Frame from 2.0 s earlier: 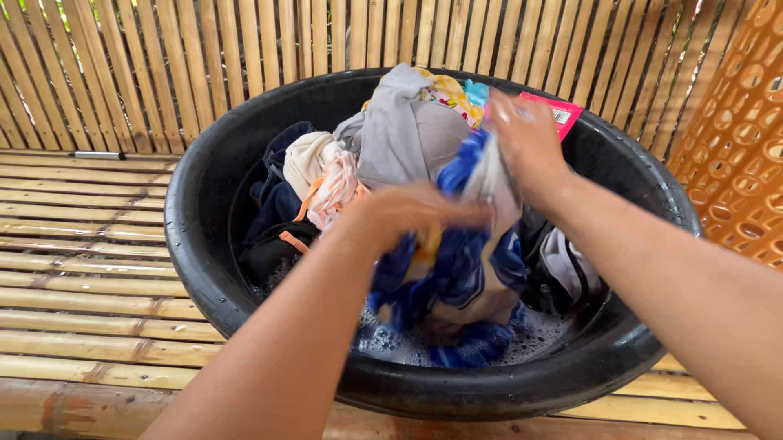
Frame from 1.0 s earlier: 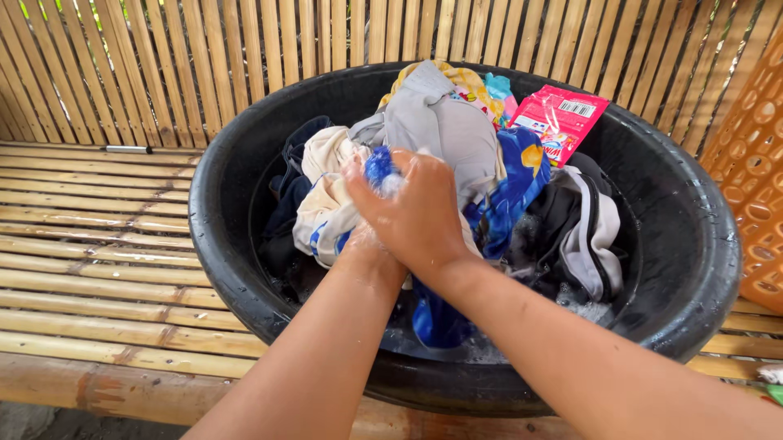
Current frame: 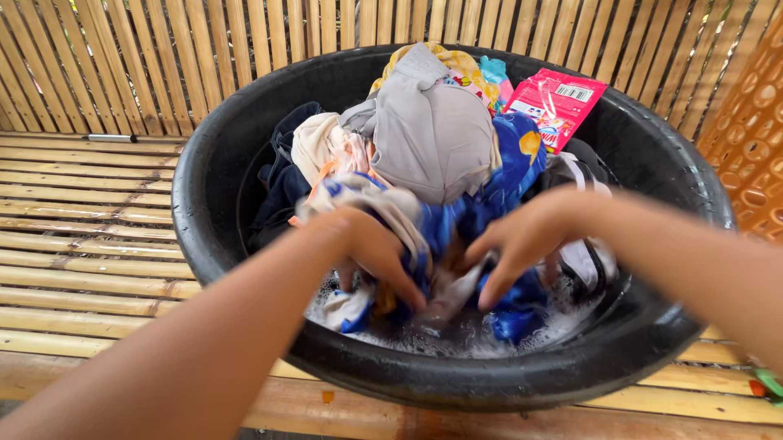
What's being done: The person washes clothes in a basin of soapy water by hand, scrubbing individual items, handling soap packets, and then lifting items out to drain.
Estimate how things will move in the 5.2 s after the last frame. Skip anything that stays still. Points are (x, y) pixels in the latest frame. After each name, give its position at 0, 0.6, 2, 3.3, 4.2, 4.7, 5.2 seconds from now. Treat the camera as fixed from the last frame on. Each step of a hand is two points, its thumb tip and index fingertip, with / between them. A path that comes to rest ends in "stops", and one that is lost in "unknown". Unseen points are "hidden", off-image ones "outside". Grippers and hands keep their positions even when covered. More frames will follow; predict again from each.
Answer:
blue and cream patterned garment: (422, 263) (455, 252) (465, 269) (446, 266) (411, 322) (442, 202) (441, 283)
left hand: (420, 299)/(394, 273) (470, 287)/(459, 283) (495, 211)/(464, 201) (433, 159)/(441, 178) (407, 313)/(401, 306) (393, 109)/(431, 116) (442, 154)/(461, 167)
right hand: (492, 301)/(469, 266) (469, 311)/(449, 286) (487, 170)/(479, 183) (424, 140)/(440, 150) (472, 309)/(478, 301) (511, 132)/(504, 125) (391, 176)/(414, 175)

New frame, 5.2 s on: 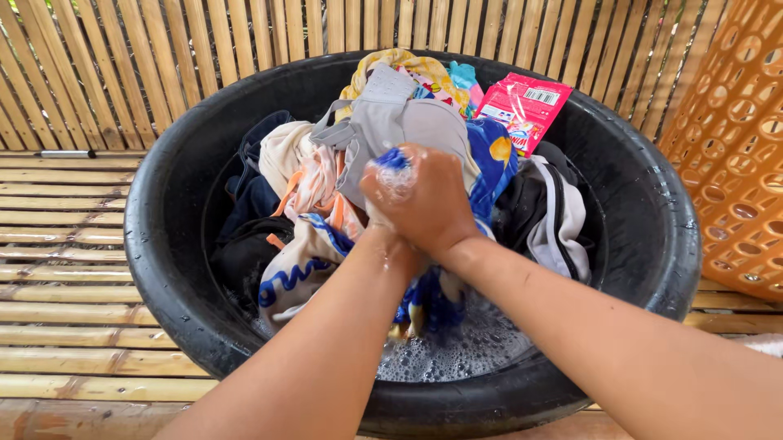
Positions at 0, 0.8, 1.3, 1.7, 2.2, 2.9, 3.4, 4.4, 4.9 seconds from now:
blue and cream patterned garment: (422, 287) (460, 220) (433, 228) (463, 210) (469, 273) (445, 320) (450, 241) (443, 284) (424, 301)
grey bra: (398, 125) (398, 125) (398, 125) (398, 125) (398, 125) (398, 125) (398, 125) (398, 125) (434, 145)
left hand: (418, 154)/(439, 167) (469, 143)/(471, 144) (373, 112)/(395, 127) (376, 99)/(451, 137) (437, 171)/(462, 193) (441, 333)/(420, 308) (436, 164)/(438, 195) (457, 186)/(420, 178) (406, 189)/(400, 138)
right hand: (365, 180)/(389, 177) (470, 122)/(460, 111) (474, 130)/(450, 146) (422, 97)/(434, 53) (442, 163)/(444, 162) (479, 320)/(456, 288) (489, 172)/(470, 170) (462, 177)/(483, 179) (436, 188)/(457, 150)

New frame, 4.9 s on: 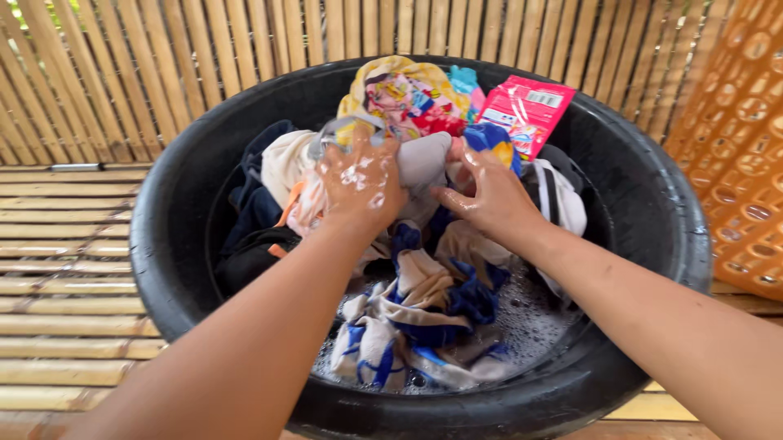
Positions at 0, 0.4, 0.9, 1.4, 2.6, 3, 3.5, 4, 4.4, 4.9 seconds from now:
blue and cream patterned garment: (422, 306) (422, 306) (422, 306) (422, 306) (404, 325) (425, 294) (422, 293) (346, 240) (401, 320) (423, 305)
grey bra: (410, 159) (279, 188) (297, 305) (308, 322) (252, 306) stops
left hand: (401, 197)/(393, 146) (299, 217)/(278, 147) (300, 330)/(297, 305) (332, 294)/(332, 270) (376, 141)/(410, 151) (401, 160)/(429, 168) (454, 214)/(419, 214) (294, 42)/(314, 53) (377, 135)/(417, 158) (411, 188)/(407, 203)
right hand: (432, 196)/(453, 156) (311, 202)/(311, 169) (344, 322)/(343, 298) (342, 318)/(349, 304) (309, 194)/(315, 156) (392, 174)/(396, 161) (416, 152)/(427, 169) (441, 275)/(426, 275) (309, 212)/(331, 153) (408, 155)/(410, 175)

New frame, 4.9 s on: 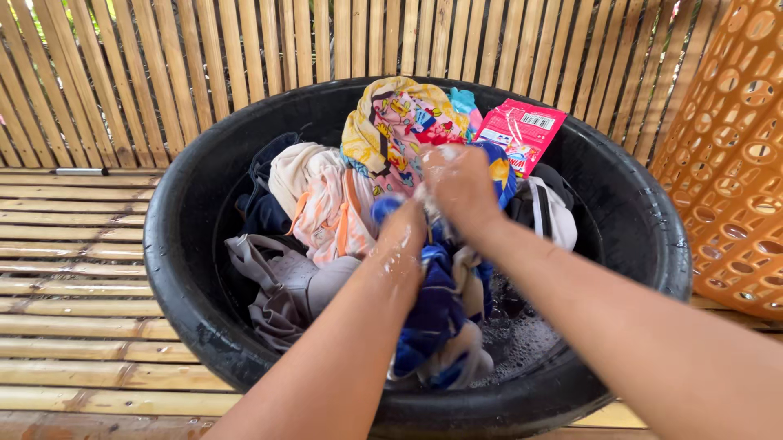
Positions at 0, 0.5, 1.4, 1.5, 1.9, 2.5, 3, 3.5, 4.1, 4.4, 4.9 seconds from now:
blue and cream patterned garment: (438, 287) (467, 286) (432, 216) (433, 205) (408, 282) (462, 256) (409, 219) (415, 279) (440, 241) (428, 289) (447, 269)
left hand: (425, 189)/(419, 204) (457, 344)/(462, 275) (376, 45)/(392, 46) (338, 89)/(365, 87) (371, 179)/(401, 151) (478, 192)/(433, 182) (377, 125)/(390, 123) (384, 139)/(413, 146) (408, 135)/(429, 144) (400, 150)/(424, 157) (479, 177)/(483, 182)
right hand: (426, 158)/(425, 176) (503, 245)/(498, 245) (482, 223)/(466, 213) (488, 162)/(470, 157) (347, 181)/(377, 174) (502, 152)/(495, 163) (446, 215)/(440, 219) (326, 184)/(351, 147) (488, 136)/(477, 141) (353, 202)/(365, 177) (489, 110)/(484, 128)

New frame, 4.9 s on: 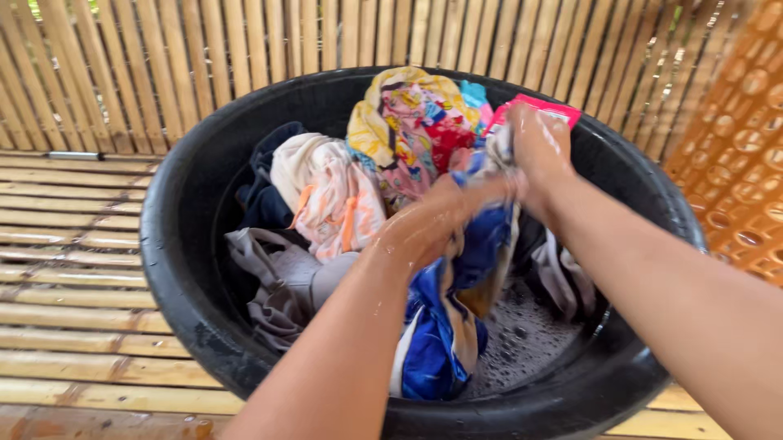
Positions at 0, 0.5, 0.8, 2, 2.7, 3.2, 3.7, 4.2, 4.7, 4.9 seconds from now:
blue and cream patterned garment: (459, 275) (420, 224) (447, 222) (466, 317) (475, 280) (462, 231) (475, 316) (469, 295) (431, 247) (428, 237)
left hand: (496, 180)/(497, 185) (381, 109)/(405, 110) (378, 125)/(407, 137) (441, 358)/(455, 314) (512, 238)/(494, 200) (387, 92)/(418, 113) (427, 168)/(444, 170) (504, 224)/(441, 185) (437, 104)/(441, 103) (353, 127)/(361, 123)
right hand: (506, 110)/(499, 129) (446, 202)/(417, 220) (447, 146)/(445, 116) (485, 313)/(475, 287) (511, 178)/(469, 200) (509, 160)/(490, 145) (401, 187)/(409, 190) (478, 201)/(464, 207) (476, 251)/(451, 261) (490, 172)/(470, 173)

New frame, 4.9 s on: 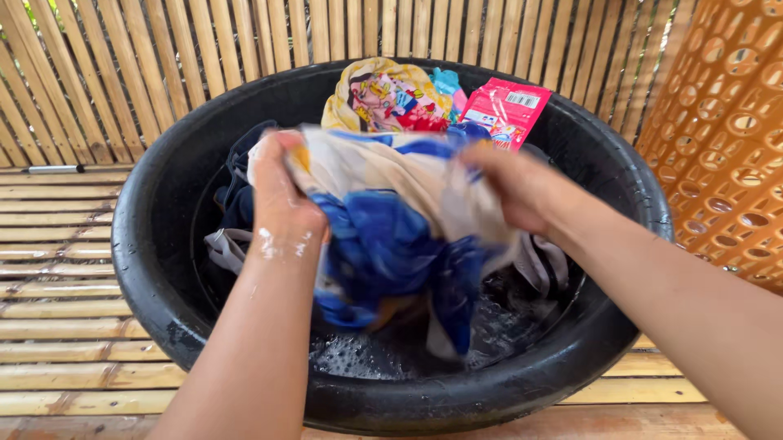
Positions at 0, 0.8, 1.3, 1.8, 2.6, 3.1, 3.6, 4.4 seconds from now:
blue and cream patterned garment: (398, 226) (452, 274) (443, 269) (395, 217) (438, 264) (435, 323) (446, 306) (442, 295)
left hand: (316, 122)/(326, 118) (427, 159)/(437, 171) (477, 181)/(450, 162) (338, 51)/(349, 54) (441, 206)/(428, 194) (427, 311)/(432, 314) (445, 250)/(434, 250) (425, 167)/(440, 163)
right hand: (453, 159)/(436, 161) (428, 136)/(436, 160) (425, 115)/(455, 133) (445, 237)/(430, 242) (422, 145)/(436, 149) (478, 312)/(464, 298) (478, 278)/(462, 253) (383, 159)/(395, 163)

